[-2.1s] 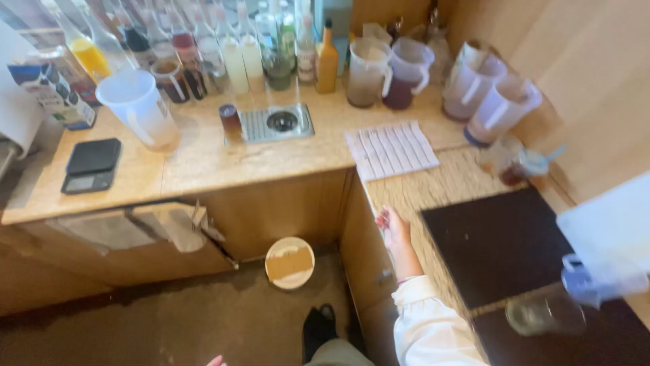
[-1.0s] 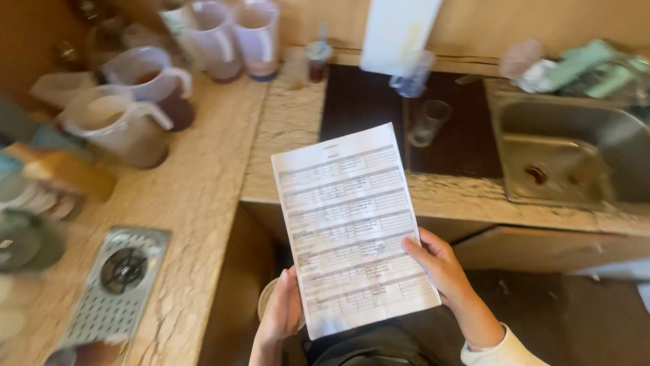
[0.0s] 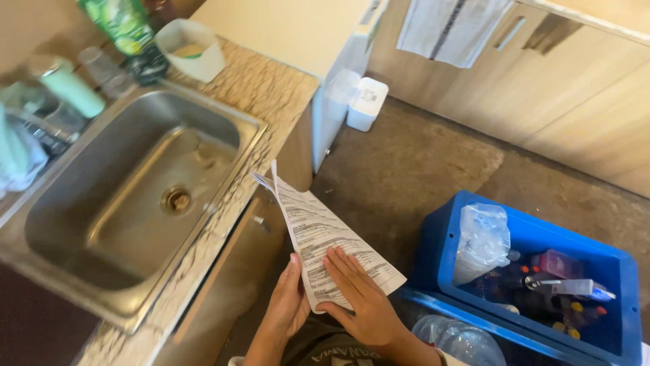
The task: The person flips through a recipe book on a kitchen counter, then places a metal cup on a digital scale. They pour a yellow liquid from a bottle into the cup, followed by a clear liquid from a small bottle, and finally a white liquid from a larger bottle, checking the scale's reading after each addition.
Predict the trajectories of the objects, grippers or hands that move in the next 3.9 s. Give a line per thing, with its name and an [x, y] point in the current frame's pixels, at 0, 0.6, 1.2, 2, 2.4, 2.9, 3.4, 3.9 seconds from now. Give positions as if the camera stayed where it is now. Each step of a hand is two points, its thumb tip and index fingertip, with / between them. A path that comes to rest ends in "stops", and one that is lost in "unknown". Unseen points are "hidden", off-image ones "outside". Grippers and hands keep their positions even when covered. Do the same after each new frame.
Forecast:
recipe book with white printed pages: [327, 247] [441, 16] outside outside outside outside outside outside
left hand: [293, 254]/[320, 244] [357, 67]/[370, 77] outside/[478, 12] outside outside outside outside/[534, 6] outside
right hand: [317, 306]/[325, 261] [492, 105]/[495, 105] [541, 68]/[536, 73] outside outside outside outside outside

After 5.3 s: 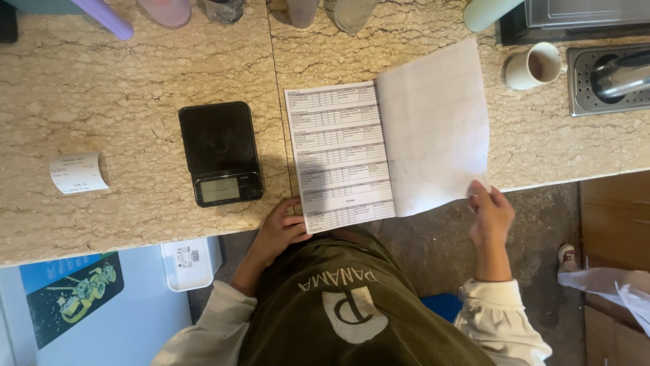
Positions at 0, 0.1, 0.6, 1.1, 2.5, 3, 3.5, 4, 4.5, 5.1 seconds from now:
left hand: [306, 226]/[300, 198] [307, 226]/[306, 203] [311, 218]/[305, 195] [311, 218]/[304, 196] [309, 217]/[306, 216] [314, 218]/[312, 214] [316, 220]/[316, 211] [313, 217]/[310, 215] stops
right hand: [474, 185]/[479, 186] [503, 189]/[537, 189] [327, 228]/[328, 212] [328, 222]/[330, 213] [327, 223]/[327, 220] [329, 219]/[330, 217] [326, 223]/[326, 220] [324, 220]/[326, 219] [326, 221]/[326, 218] [466, 186]/[470, 191]

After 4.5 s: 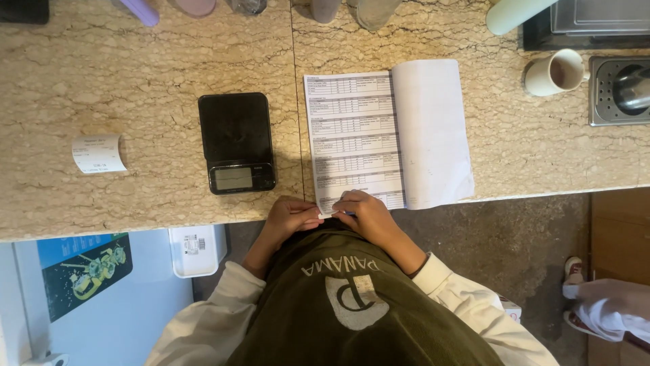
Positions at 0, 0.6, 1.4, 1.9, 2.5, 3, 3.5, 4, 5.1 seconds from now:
right hand: [336, 215]/[336, 212] [479, 188]/[482, 193] [482, 191]/[485, 196] [491, 191]/[497, 193] [491, 186]/[512, 182] [329, 219]/[332, 203] [333, 214]/[339, 202] [424, 179]/[441, 160] [477, 192]/[500, 194]

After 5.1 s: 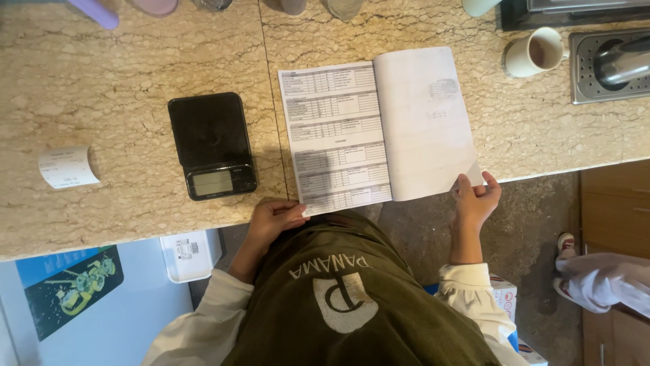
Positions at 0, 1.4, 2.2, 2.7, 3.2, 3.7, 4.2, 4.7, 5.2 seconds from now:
right hand: [462, 178]/[485, 178] [374, 176]/[372, 176] [325, 216]/[329, 187] [319, 209]/[321, 188] [335, 187]/[335, 182] [460, 168]/[466, 169] [467, 167]/[476, 169] [322, 214]/[321, 210] [324, 214]/[327, 204]

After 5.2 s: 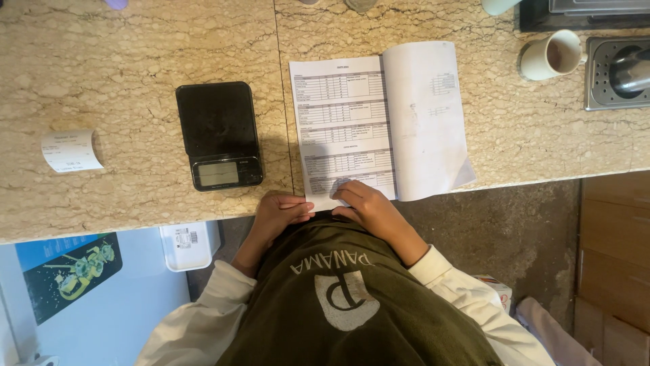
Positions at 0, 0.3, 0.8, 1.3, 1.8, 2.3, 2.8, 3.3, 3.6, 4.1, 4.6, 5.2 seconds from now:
left hand: [314, 205]/[308, 200] [312, 205]/[307, 199] [312, 206]/[307, 200] [313, 207]/[308, 200] [314, 207]/[309, 200] [316, 205]/[308, 200] [317, 206]/[309, 201] [316, 204]/[307, 200] [314, 205]/[307, 201] [352, 199]/[344, 179] [316, 208]/[305, 202] [314, 208]/[305, 201]
right hand: [331, 210]/[334, 200] [333, 210]/[337, 198] [399, 169]/[411, 158] [461, 175]/[484, 173] [332, 206]/[335, 190] [325, 214]/[334, 193] [326, 207]/[329, 189] [355, 195]/[360, 173] [413, 182]/[415, 174] [363, 194]/[363, 184] [463, 171]/[466, 166] [474, 165]/[478, 170]

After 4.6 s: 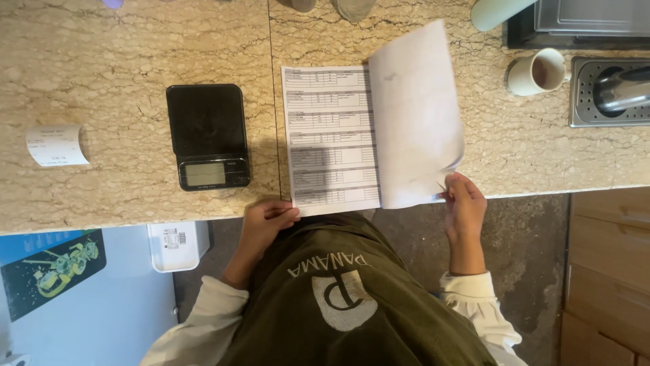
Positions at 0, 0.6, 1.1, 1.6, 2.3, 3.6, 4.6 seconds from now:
left hand: [301, 211]/[291, 205] [300, 211]/[291, 203] [296, 210]/[292, 203] [295, 210]/[291, 202] [281, 207]/[279, 193] [286, 204]/[288, 196] [285, 203]/[287, 196]
right hand: [448, 180]/[451, 175] [458, 174]/[463, 179] [447, 192]/[483, 191] [305, 221]/[310, 212] [454, 198]/[481, 206] [358, 177]/[368, 180] [311, 213]/[311, 208]

